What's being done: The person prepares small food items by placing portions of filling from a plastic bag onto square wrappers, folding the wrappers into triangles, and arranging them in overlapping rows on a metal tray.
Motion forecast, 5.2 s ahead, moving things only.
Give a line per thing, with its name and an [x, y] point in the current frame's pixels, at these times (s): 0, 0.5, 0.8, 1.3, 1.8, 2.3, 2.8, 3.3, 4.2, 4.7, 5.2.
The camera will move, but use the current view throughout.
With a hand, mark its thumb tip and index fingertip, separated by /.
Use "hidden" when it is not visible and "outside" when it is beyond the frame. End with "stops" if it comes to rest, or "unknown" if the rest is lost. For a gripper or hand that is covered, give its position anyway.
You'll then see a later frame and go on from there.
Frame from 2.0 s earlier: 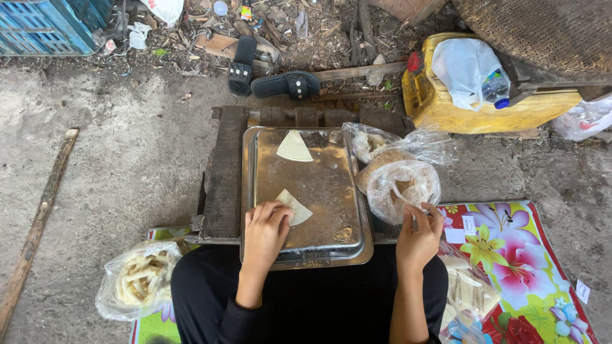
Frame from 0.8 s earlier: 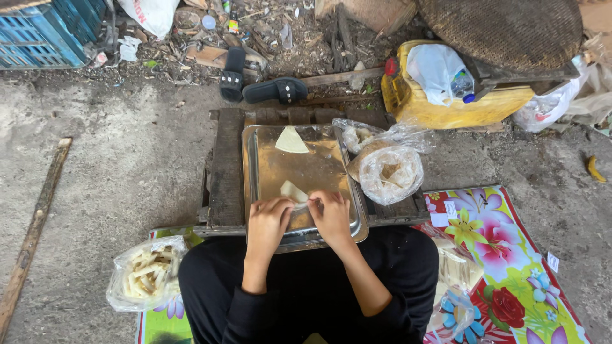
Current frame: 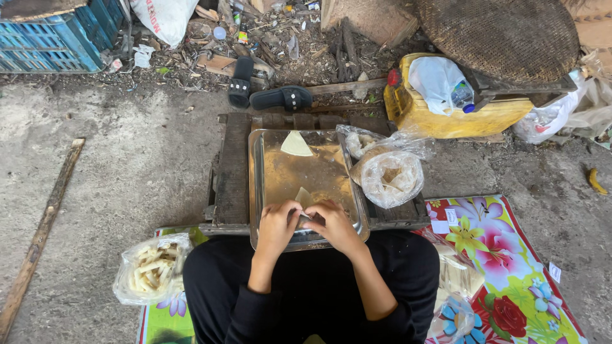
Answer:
pale triangular pastry wrapper: [302, 204] [300, 198] [303, 199] [301, 196] [300, 195] [305, 194] [304, 195] [304, 194] [301, 193] stops
left hand: [299, 210]/[299, 208] [302, 206]/[299, 202] [304, 209]/[299, 206] [304, 204]/[300, 200] [300, 205]/[301, 198] [301, 204]/[300, 199] [302, 205]/[302, 200] [304, 204]/[301, 198] [302, 200]/[296, 195] [298, 197]/[294, 193] [295, 193]/[294, 190]
right hand: [305, 226]/[307, 214] [305, 200]/[308, 199] [306, 202]/[306, 202] [302, 202]/[307, 200] [306, 205]/[307, 202] [314, 204]/[312, 191] [313, 201]/[313, 196] [310, 203]/[311, 198] [302, 198]/[301, 197] [303, 204]/[303, 193] [302, 195]/[303, 192]

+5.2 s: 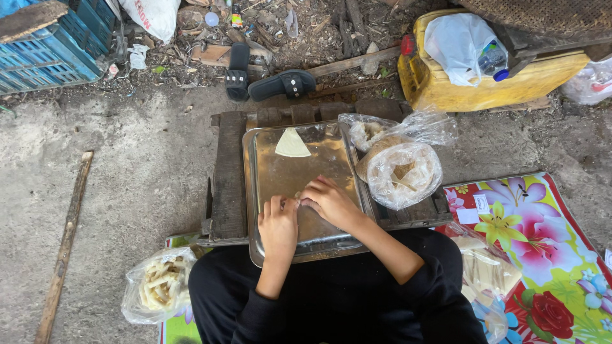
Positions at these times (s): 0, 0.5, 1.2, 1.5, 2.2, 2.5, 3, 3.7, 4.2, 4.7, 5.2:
pale triangular pastry wrapper: [298, 200] [298, 199] [277, 198] [150, 271] hidden hidden hidden hidden hidden hidden hidden
pale triangular pastry wrapper: [292, 144] [292, 144] [292, 144] [292, 144] [292, 144] [292, 144] [307, 151] [299, 224] [300, 222] stops
white plastic spoon: [404, 183] [404, 183] [404, 183] [404, 183] [405, 187] [411, 188] [406, 185] [424, 188] [334, 220] [318, 226] [349, 206]
left hand: [295, 205]/[293, 201] [299, 204]/[292, 193] [271, 207]/[267, 201] [161, 271]/[148, 267] [296, 189]/[287, 175] [288, 159]/[281, 158] [300, 144]/[297, 135] [289, 233]/[287, 223] [291, 235]/[282, 222] [289, 233]/[286, 222] [296, 235]/[298, 228]
right hand: [303, 205]/[304, 201] [305, 200]/[302, 196] [420, 189]/[427, 183] [434, 192]/[440, 186] [410, 195]/[411, 190] [422, 199]/[422, 193] [422, 192]/[420, 188] [458, 194]/[452, 193] [363, 221]/[357, 218] [341, 237]/[336, 231] [381, 214]/[376, 212]

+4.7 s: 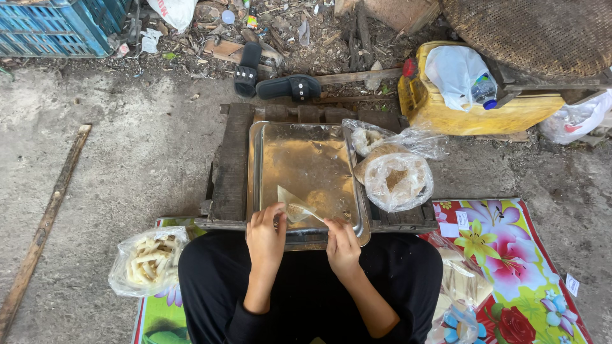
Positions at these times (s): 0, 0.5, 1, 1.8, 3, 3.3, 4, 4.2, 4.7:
white plastic spoon: [312, 213] [342, 199] [397, 186] [399, 181] stops
left hand: [283, 216]/[281, 205] [290, 219]/[292, 212] [294, 219]/[293, 214] [293, 221]/[293, 216] [293, 217]/[292, 214] [289, 212]/[288, 207] [292, 211]/[290, 207] [290, 215]/[287, 209] [293, 209]/[289, 203]
right hand: [333, 225]/[329, 218] [372, 208]/[367, 206] [395, 198]/[405, 189] [309, 216]/[315, 209] [300, 222]/[297, 209] [296, 208]/[294, 205] stops

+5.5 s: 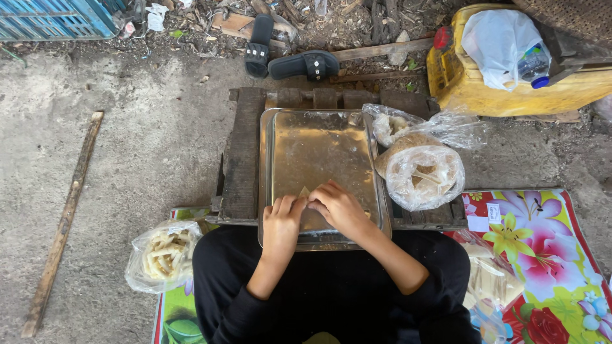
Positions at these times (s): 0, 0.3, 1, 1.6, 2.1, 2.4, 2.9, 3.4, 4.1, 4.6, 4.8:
pale triangular pastry wrapper: [305, 197] [306, 201] [305, 194] [305, 187] [237, 180] [277, 204] [298, 224] [303, 223] [298, 228] hidden hidden
left hand: [299, 211]/[304, 198] [305, 207]/[303, 198] [296, 202]/[299, 189] [297, 198]/[298, 182] [238, 192]/[232, 184] [269, 214]/[266, 204] [296, 231]/[295, 220] [295, 232]/[298, 222] [285, 236]/[294, 232] [170, 253]/[159, 243] [193, 254]/[192, 245]
right hand: [310, 207]/[314, 203] [309, 204]/[312, 200] [311, 198]/[312, 194] [314, 189]/[307, 178] [306, 219]/[291, 195] [305, 222]/[290, 204] [322, 247]/[308, 212] [322, 247]/[304, 223] [330, 245]/[308, 238] [399, 248]/[395, 239] [415, 256]/[413, 251]

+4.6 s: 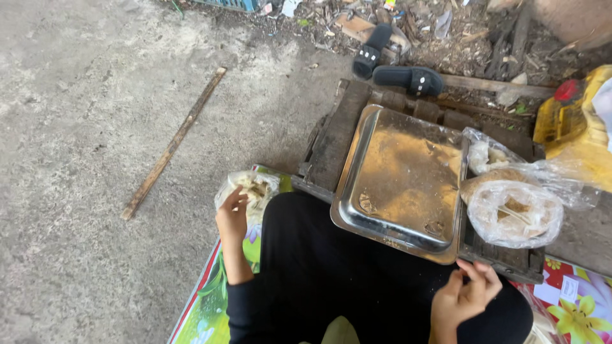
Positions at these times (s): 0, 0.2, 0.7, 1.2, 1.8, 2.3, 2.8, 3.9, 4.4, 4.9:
stack of pale pastry wrappers: hidden hidden hidden hidden hidden hidden outside [404, 162] [388, 147] [385, 146]
left hand: [245, 198]/[239, 187] [263, 207]/[263, 199] [278, 211]/[278, 212] [334, 226]/[331, 231] [328, 238]/[325, 234] [324, 242]/[322, 239] [324, 240]/[322, 236] [399, 131]/[416, 134] [371, 118]/[396, 114] [368, 122]/[388, 117]
right hand: [460, 272]/[460, 261] [472, 287]/[474, 280] outside outside outside outside outside [412, 164]/[425, 138] [403, 135]/[405, 114] [401, 141]/[404, 122]

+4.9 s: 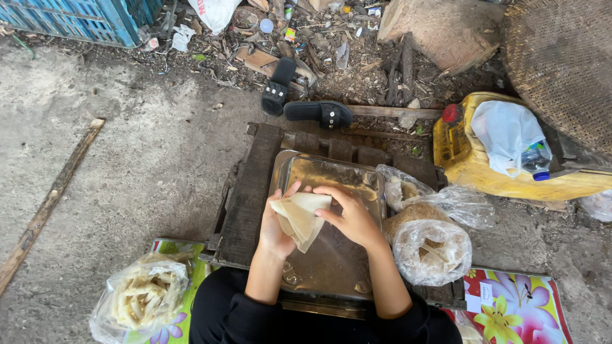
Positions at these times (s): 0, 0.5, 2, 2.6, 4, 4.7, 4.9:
stack of pale pastry wrappers: [300, 218] [298, 220] [304, 230] [299, 222] [298, 232] [298, 232] [298, 238]
thin single pastry wrapper: hidden [318, 206] [311, 209] [332, 187] [326, 196] stops
thin single pastry wrapper: hidden hidden hidden hidden [333, 176] [308, 193] [299, 202]
left hand: [278, 191]/[299, 182] [278, 193]/[297, 181] [293, 199]/[312, 184] [281, 194]/[301, 181] [282, 190]/[309, 189] [278, 192]/[306, 190] [283, 194]/[308, 192]
right hand: [315, 212]/[315, 190] [330, 197]/[327, 185] [330, 195]/[331, 179] [344, 180]/[346, 176] [329, 193]/[333, 184] [324, 194]/[324, 192] [304, 212]/[306, 208]

